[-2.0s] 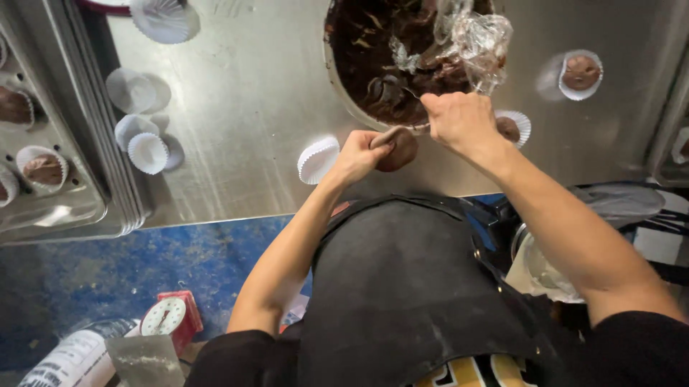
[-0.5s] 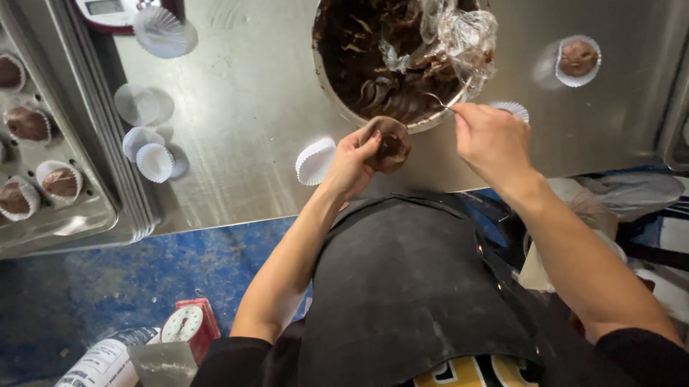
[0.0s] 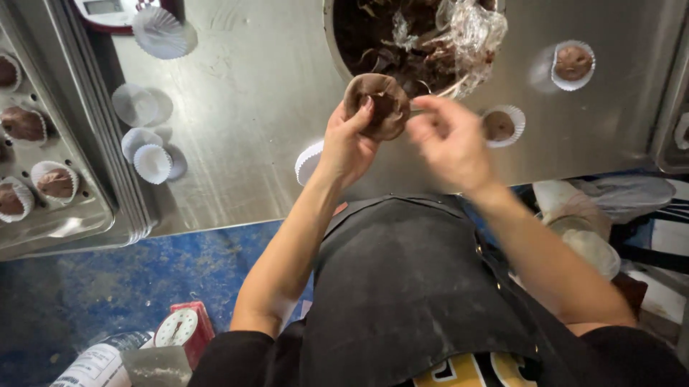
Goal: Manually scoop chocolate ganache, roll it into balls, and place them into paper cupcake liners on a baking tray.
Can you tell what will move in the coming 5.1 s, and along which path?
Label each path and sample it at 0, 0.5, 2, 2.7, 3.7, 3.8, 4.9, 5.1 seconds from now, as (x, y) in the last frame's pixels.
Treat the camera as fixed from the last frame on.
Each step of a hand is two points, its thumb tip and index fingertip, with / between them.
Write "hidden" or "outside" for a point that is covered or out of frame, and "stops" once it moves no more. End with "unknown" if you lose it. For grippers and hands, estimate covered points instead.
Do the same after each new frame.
brown dough piece with chocolate filling: (378, 106) (400, 115) (392, 134) (354, 153) (401, 117) (406, 122) (399, 120) (398, 124)
left hand: (370, 101)/(381, 83) (396, 117)/(402, 90) (386, 103)/(407, 93) (329, 102)/(395, 98) (363, 93)/(401, 85) (372, 94)/(406, 89) (351, 71)/(401, 92) (361, 77)/(406, 95)
right hand: (417, 121)/(417, 103) (421, 114)/(423, 105) (411, 132)/(420, 117) (403, 138)/(404, 109) (414, 115)/(419, 101) (414, 115)/(418, 97) (415, 113)/(422, 106) (413, 115)/(417, 103)

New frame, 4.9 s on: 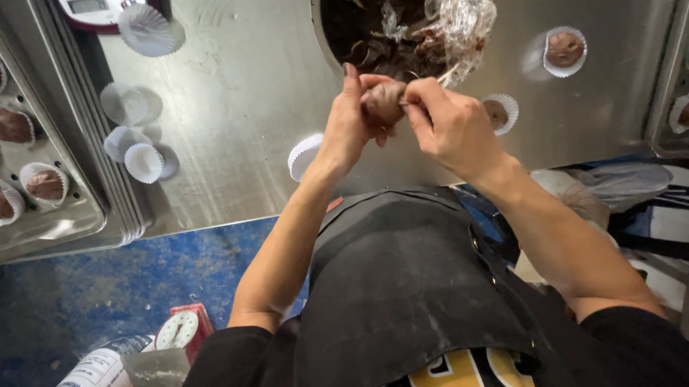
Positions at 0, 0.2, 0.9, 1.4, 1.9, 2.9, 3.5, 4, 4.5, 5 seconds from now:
brown dough piece with chocolate filling: (385, 102) (386, 104) (376, 113) (373, 112) (403, 119) (405, 131) (500, 51) (498, 58) stops
white paper cupcake liner: (148, 30) (148, 30) (148, 30) (148, 30) (125, 13) (403, 123) (504, 43) (501, 52) stops
left hand: (341, 63)/(392, 84) (351, 68)/(398, 86) (340, 80)/(390, 90) (208, 53)/(219, 44) (168, 23)/(155, 11) (397, 176)/(393, 158) (499, 183)/(508, 143) (471, 124)/(491, 99) (362, 35)/(423, 3) (338, 37)/outside
right hand: (407, 104)/(414, 97) (404, 105)/(409, 93) (398, 113)/(396, 102) (376, 133)/(378, 90) (399, 137)/(410, 101) (407, 143)/(399, 123) (493, 52)/(516, 25) unknown

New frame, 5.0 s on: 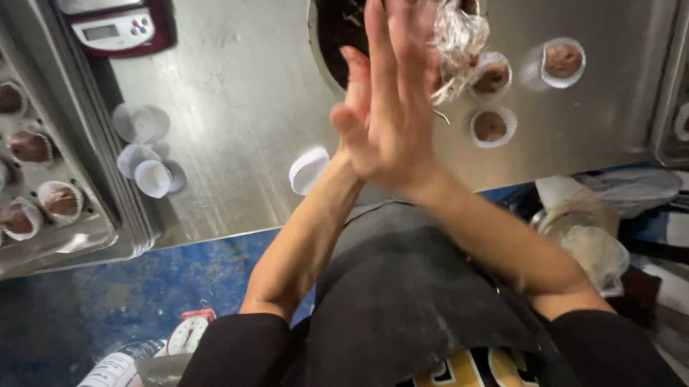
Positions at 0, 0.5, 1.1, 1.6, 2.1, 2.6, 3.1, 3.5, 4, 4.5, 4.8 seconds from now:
brown dough piece with chocolate filling: hidden (375, 186) (401, 129) (398, 131) (403, 139) (387, 91) (356, 83) (373, 82) (396, 103) (391, 117) (388, 99)
metal spoon: (439, 114) (439, 114) (416, 56) (427, 64) (420, 88) (423, 94) (427, 84) (425, 83) (423, 81) stops
left hand: (336, 59)/(395, 20) (381, 193)/(373, 190) (402, 131)/(407, 132) (396, 130)/(402, 127) (396, 126)/(402, 132) (359, 83)/(385, 75) (353, 88)/(353, 65) (378, 96)/(369, 59) (393, 119)/(400, 73) (387, 115)/(404, 79) (380, 116)/(383, 73)
right hand: (356, 100)/(392, 12) (395, 150)/(401, 144) (426, 73)/(428, 73) (448, 77)/(440, 73) (444, 89)/(432, 87) (449, 120)/(427, 92) (440, 96)/(437, 76) (407, 89)/(414, 79) (420, 101)/(422, 82) (411, 116)/(412, 98) (412, 110)/(414, 100)

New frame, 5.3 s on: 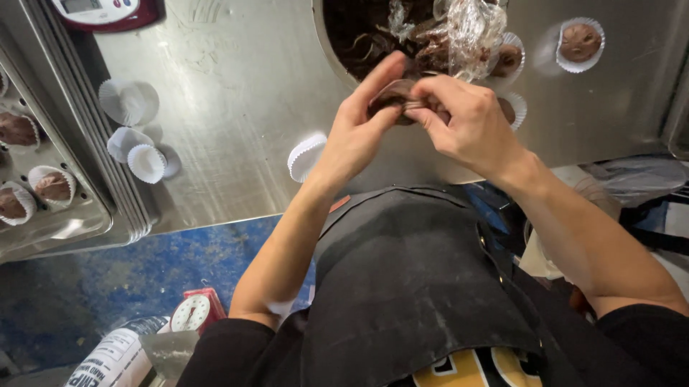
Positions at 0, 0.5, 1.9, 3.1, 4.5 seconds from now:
brown dough piece with chocolate filling: (396, 102) (402, 107) (395, 111) (385, 105) (307, 150)
left hand: (390, 105)/(398, 63) (378, 85)/(405, 73) (364, 64)/(417, 72) (351, 74)/(388, 71) (252, 175)/(270, 165)
right hand: (411, 113)/(414, 91) (411, 119)/(413, 99) (412, 115)/(411, 95) (405, 111)/(405, 100) (311, 159)/(297, 155)

